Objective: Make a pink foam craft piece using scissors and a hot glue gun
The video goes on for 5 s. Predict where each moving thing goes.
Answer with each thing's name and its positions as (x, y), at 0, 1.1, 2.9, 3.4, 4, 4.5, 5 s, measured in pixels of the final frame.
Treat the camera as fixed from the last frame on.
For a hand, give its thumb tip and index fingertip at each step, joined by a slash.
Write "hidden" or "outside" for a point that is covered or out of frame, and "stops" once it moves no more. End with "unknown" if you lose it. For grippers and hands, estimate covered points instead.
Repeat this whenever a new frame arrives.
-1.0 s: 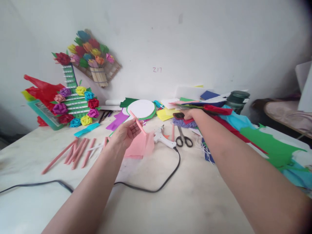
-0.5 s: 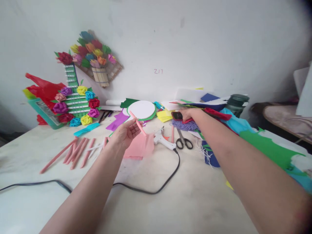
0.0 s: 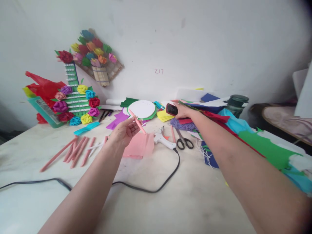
pink foam stick craft piece: (138, 122) (141, 123) (147, 129) (149, 132) (148, 132) (149, 135) (151, 141)
black smartphone: (172, 110) (185, 114) hidden (190, 120) stops
left hand: (136, 118)/(137, 118) (138, 120)/(139, 119) (146, 124)/(146, 124) (148, 127)/(148, 128) (148, 127)/(147, 129) (148, 130)/(149, 130) (152, 136)/(151, 137)
right hand: (175, 118)/(171, 105) (182, 119)/(193, 110) unknown

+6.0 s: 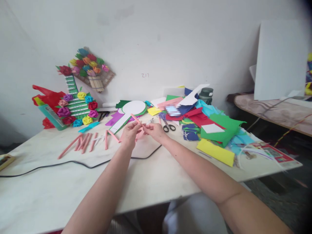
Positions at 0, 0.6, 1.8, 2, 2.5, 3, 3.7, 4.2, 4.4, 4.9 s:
pink foam stick craft piece: (139, 123) (139, 123) (140, 129) (138, 127) (137, 126) (139, 124) (137, 122) (131, 120) stops
left hand: (142, 122)/(143, 125) (142, 123)/(142, 125) (133, 120)/(135, 123) (132, 120)/(133, 123) (128, 119)/(128, 119) (142, 124)/(143, 127) (140, 123)/(141, 125) (135, 120)/(135, 123) stops
right hand: (141, 128)/(142, 131) (142, 130)/(143, 131) (142, 133)/(143, 136) (142, 134)/(142, 136) (142, 134)/(142, 137) (142, 130)/(142, 134) (143, 130)/(143, 131) (159, 115)/(156, 118) (178, 109)/(178, 109) (173, 108)/(175, 109)

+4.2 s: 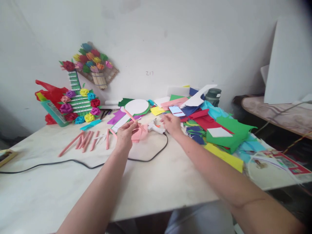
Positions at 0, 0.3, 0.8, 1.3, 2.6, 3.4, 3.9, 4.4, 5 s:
pink foam stick craft piece: (134, 120) (133, 120) (134, 120) (131, 118) (126, 120) (124, 123) (124, 126) (122, 126) (129, 129)
white hot glue gun: (156, 127) (156, 127) (156, 127) (156, 127) (156, 127) (148, 128) (153, 124) (157, 120) (163, 113)
left hand: (137, 121)/(138, 123) (137, 122)/(137, 124) (138, 122)/(137, 124) (133, 119)/(133, 121) (129, 121)/(129, 123) (127, 122)/(127, 125) (127, 126)/(127, 127) (126, 127)/(126, 129) (134, 132)/(132, 134)
right hand: (163, 116)/(160, 119) (183, 110)/(183, 109) (177, 109)/(179, 110) (173, 109)/(176, 108) (168, 109)/(173, 108) (157, 134)/(157, 127) (161, 127)/(161, 122) unknown

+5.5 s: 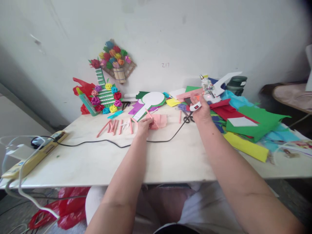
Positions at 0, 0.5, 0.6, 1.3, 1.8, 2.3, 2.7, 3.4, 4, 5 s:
pink foam stick craft piece: (151, 116) (150, 116) (150, 116) (143, 114) (141, 115) (142, 114) (142, 113) (143, 113) (144, 113) (148, 113)
white hot glue gun: (207, 91) (175, 104) (169, 105) (170, 111) (164, 116) (163, 116) (163, 116) (164, 116) (164, 116) (166, 115)
left hand: (155, 118)/(153, 121) (155, 117)/(153, 119) (154, 117)/(153, 119) (149, 114)/(147, 116) (146, 115)/(144, 116) (146, 114)/(144, 116) (147, 114)/(145, 116) (147, 113)/(146, 116) (148, 114)/(147, 117) (150, 115)/(150, 118)
right hand: (200, 95)/(196, 95) (173, 106)/(167, 110) (170, 109)/(164, 113) (165, 118)/(165, 119) (161, 122)/(163, 126) (161, 121)/(162, 126) (160, 121)/(163, 126) (160, 121)/(163, 127) stops

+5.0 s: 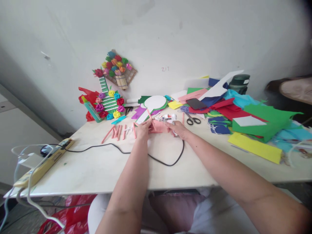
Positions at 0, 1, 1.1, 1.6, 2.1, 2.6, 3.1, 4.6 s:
pink foam stick craft piece: (150, 117) (147, 117) (147, 117) (146, 117) (145, 117) (144, 117) stops
left hand: (153, 119)/(152, 122) (150, 118)/(149, 121) (150, 118)/(149, 121) (149, 118)/(148, 120) (148, 117)/(147, 120) (146, 117)/(146, 119) stops

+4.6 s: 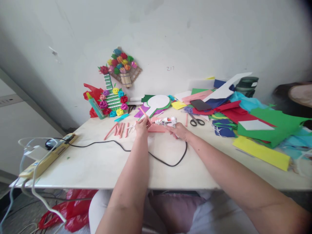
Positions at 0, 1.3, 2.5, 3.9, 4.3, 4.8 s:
pink foam stick craft piece: (146, 116) (154, 118) (152, 117) (146, 116) (146, 116) (151, 117)
white hot glue gun: (168, 121) (173, 117) (172, 118) (167, 121) (167, 122) (173, 115)
left hand: (148, 115)/(148, 118) (155, 117)/(155, 118) (151, 116)/(152, 117) (146, 115)/(147, 115) (146, 115)/(146, 115) (151, 117)/(152, 117)
right hand: (165, 127)/(170, 133) (169, 120)/(172, 129) (169, 120)/(170, 128) (167, 123)/(167, 132) (168, 125)/(167, 134) (172, 118)/(170, 126)

